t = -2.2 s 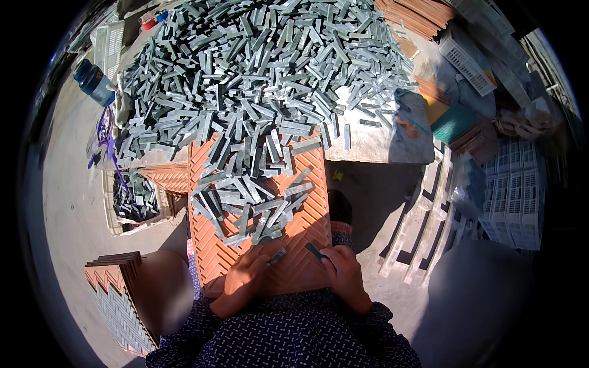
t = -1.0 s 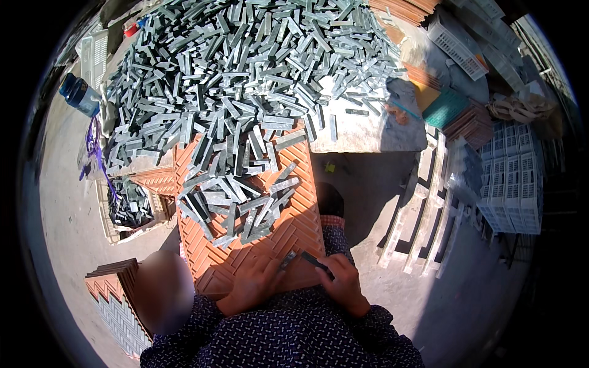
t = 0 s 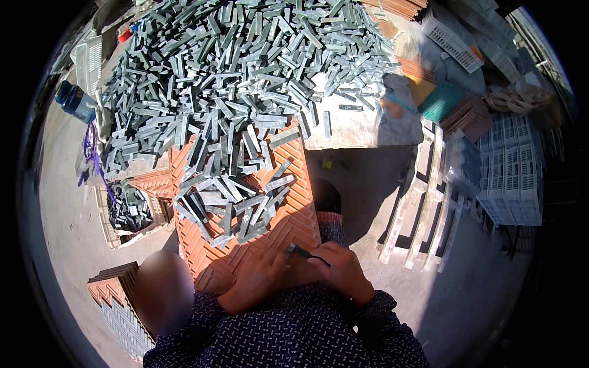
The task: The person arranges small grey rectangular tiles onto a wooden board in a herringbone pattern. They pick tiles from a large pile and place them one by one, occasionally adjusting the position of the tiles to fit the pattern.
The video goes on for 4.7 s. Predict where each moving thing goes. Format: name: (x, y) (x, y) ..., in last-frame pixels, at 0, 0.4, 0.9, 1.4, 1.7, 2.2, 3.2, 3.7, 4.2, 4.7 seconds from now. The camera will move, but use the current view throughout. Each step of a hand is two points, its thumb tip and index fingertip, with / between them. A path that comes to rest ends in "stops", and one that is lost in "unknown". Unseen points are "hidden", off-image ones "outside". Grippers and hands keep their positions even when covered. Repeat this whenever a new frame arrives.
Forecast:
grey rectangular tile: hidden hidden (304, 236) (304, 248) (305, 247) (300, 244) (305, 248) stops
grey rectangular tile: hidden hidden hidden hidden hidden hidden (312, 218) (306, 233) (305, 238) (301, 236)
left hand: (284, 269)/(281, 260) (257, 237)/(254, 225) (275, 216)/(265, 203) (265, 260)/(263, 250) (274, 267)/(273, 256) (274, 266)/(275, 253) (272, 239)/(270, 223) (267, 250)/(267, 239) (270, 257)/(268, 244) (273, 253)/(270, 242)
right hand: (313, 260)/(314, 250) (289, 203)/(284, 192) (313, 243)/(312, 232) (315, 260)/(315, 249) (314, 255)/(314, 246) (309, 253)/(304, 236) (305, 221)/(307, 209) (314, 240)/(313, 230) (317, 243)/(314, 233) (311, 242)/(309, 233)

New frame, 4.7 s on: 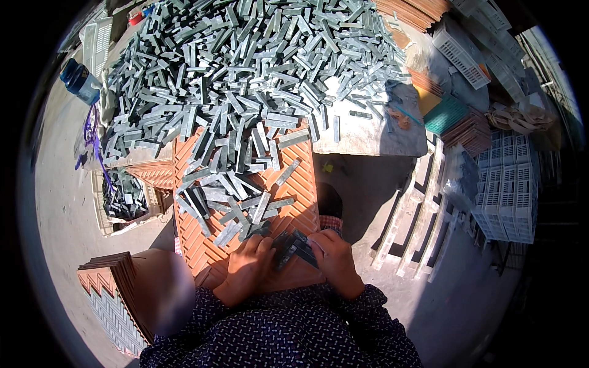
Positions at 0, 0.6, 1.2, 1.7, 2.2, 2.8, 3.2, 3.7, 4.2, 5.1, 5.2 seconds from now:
grey rectangular tile: hidden hidden hidden hidden hidden (284, 203) (310, 235) (302, 227) (304, 229) stops
grey rectangular tile: hidden hidden hidden hidden hidden hidden hidden hidden (272, 242) (284, 228) (285, 227)
light grey rectangular tile: hidden hidden hidden hidden hidden hidden hidden hidden (270, 207) (316, 229) (314, 228)
left hand: (272, 253)/(271, 241) (275, 257)/(274, 241) (279, 252)/(278, 240) (278, 253)/(279, 237) (274, 256)/(280, 239) (258, 237)/(263, 221) (249, 245)/(254, 231) (249, 242)/(252, 231) (259, 247)/(261, 238) (273, 248)/(277, 234) (274, 246)/(278, 231)
right hand: (311, 245)/(310, 236) (312, 254)/(316, 247) (307, 250)/(318, 235) (310, 248)/(319, 235) (308, 239)/(311, 236) (291, 208)/(289, 196) (316, 243)/(318, 232) (302, 231)/(301, 221) (280, 215)/(277, 208) (322, 238)/(320, 224) (321, 237)/(319, 222)

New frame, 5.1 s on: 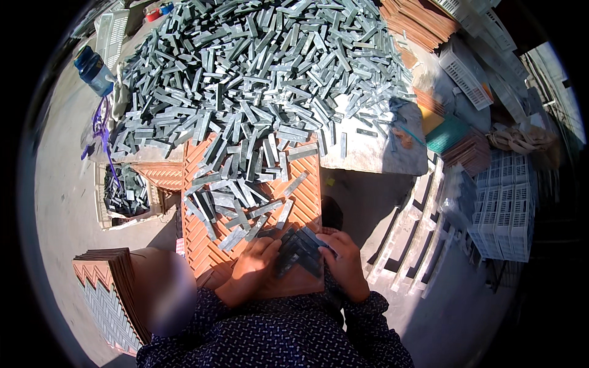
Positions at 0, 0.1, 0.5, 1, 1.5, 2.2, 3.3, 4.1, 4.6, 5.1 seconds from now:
light grey rectangular tile: (318, 240) (315, 239) (310, 233) stops
left hand: (274, 256)/(279, 242) (276, 254)/(281, 240) (276, 253)/(280, 238) (278, 260)/(279, 240) (276, 256)/(281, 237) (256, 242)/(261, 227) (274, 249)/(281, 231) (273, 241)/(276, 228) (273, 243)/(281, 226) (271, 232)/(278, 215)
right hand: (323, 249)/(321, 235) (321, 248)/(320, 233) (324, 240)/(321, 233) (323, 243)/(316, 230) (312, 222)/(304, 213) (317, 227)/(316, 219) (314, 231)/(315, 223) (312, 227)/(311, 217) (312, 226)/(311, 216) (308, 183)/(299, 174)

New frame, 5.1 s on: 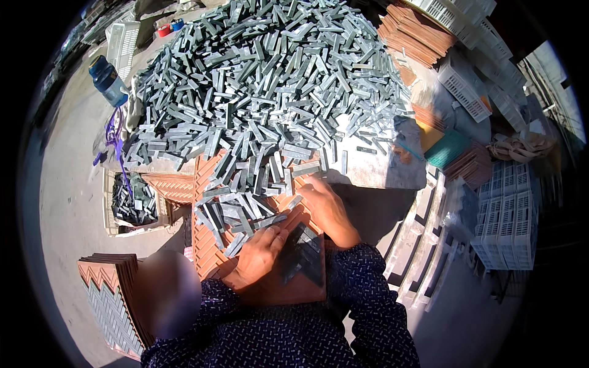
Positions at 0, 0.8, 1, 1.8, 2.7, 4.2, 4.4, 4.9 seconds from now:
grey rectangular tile: (296, 201) (309, 226) (306, 223) hidden hidden hidden hidden hidden
grey rectangular tile: (271, 221) (277, 224) (286, 230) (288, 231) stops
left hand: (275, 244)/(282, 228) (266, 231)/(267, 221) (275, 241)/(275, 230) (277, 243)/(279, 232) (270, 225)/(274, 212) (275, 228)/(276, 215) (273, 229)/(276, 216) (276, 229)/(273, 219)
right hand: (310, 199)/(302, 190) (316, 234)/(316, 226) (312, 226)/(312, 220) (318, 239)/(321, 231) (289, 198)/(294, 183) (325, 234)/(327, 226) (329, 237)/(332, 231) (332, 239)/(335, 232)

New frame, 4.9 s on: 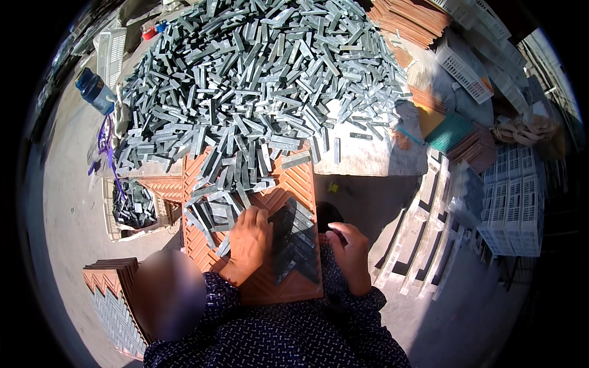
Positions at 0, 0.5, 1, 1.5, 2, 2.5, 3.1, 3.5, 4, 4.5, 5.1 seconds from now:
grey rectangular tile: (296, 161) (296, 161) (296, 163) (297, 192) (302, 201) (302, 200) (302, 200) hidden hidden hidden hidden
light grey rectangular tile: hidden hidden hidden hidden hidden (297, 154) (309, 187) (301, 189) hidden hidden hidden
light grey rectangular tile: hidden hidden hidden hidden hidden hidden hidden hidden (264, 186) (283, 204) (280, 209)
left hand: (270, 224)/(265, 214) (273, 223)/(274, 216) (274, 221)/(276, 212) (267, 230)/(269, 221) (238, 233)/(238, 226) (236, 240)/(236, 236) (243, 247)/(244, 241) (245, 246)/(245, 239) (257, 234)/(258, 223) (259, 229)/(261, 219) (268, 229)/(271, 215)
right hand: (329, 233)/(332, 225) (330, 230)/(332, 222) (304, 167)/(298, 153) (307, 195)/(308, 191) (311, 208)/(310, 199) (302, 162)/(303, 150) (318, 190)/(315, 180) (310, 190)/(307, 182) (265, 191)/(266, 177) (295, 203)/(289, 195) (288, 197)/(286, 196)

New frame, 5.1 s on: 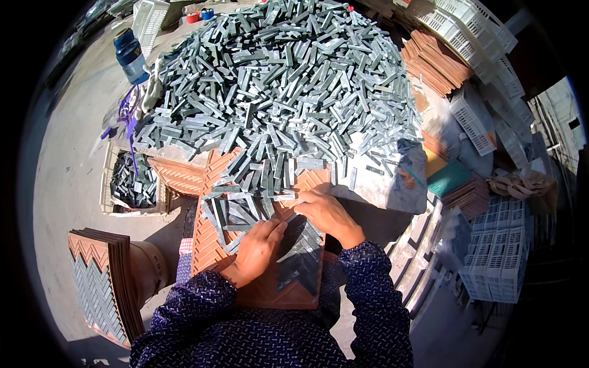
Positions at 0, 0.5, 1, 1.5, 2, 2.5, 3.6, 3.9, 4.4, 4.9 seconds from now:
light grey rectangular tile: hidden hidden (283, 198) (301, 209) (332, 232) (337, 247) hidden hidden hidden hidden
left hand: (277, 238)/(284, 225) (280, 235)/(285, 217) (272, 238)/(277, 220) (273, 224)/(281, 207) (281, 220)/(281, 212) (287, 218)/(291, 197) (284, 200)/(290, 185) (284, 200)/(289, 189) (295, 201)/(296, 192) (284, 206)/(289, 196)
right hand: (302, 212)/(299, 210) (299, 207)/(298, 205) (290, 199)/(290, 193) (306, 207)/(300, 207) (333, 231)/(329, 227) (335, 247)/(332, 242) (317, 169)/(318, 162) (325, 203)/(325, 198) (319, 200)/(321, 196) (324, 212)/(326, 207)

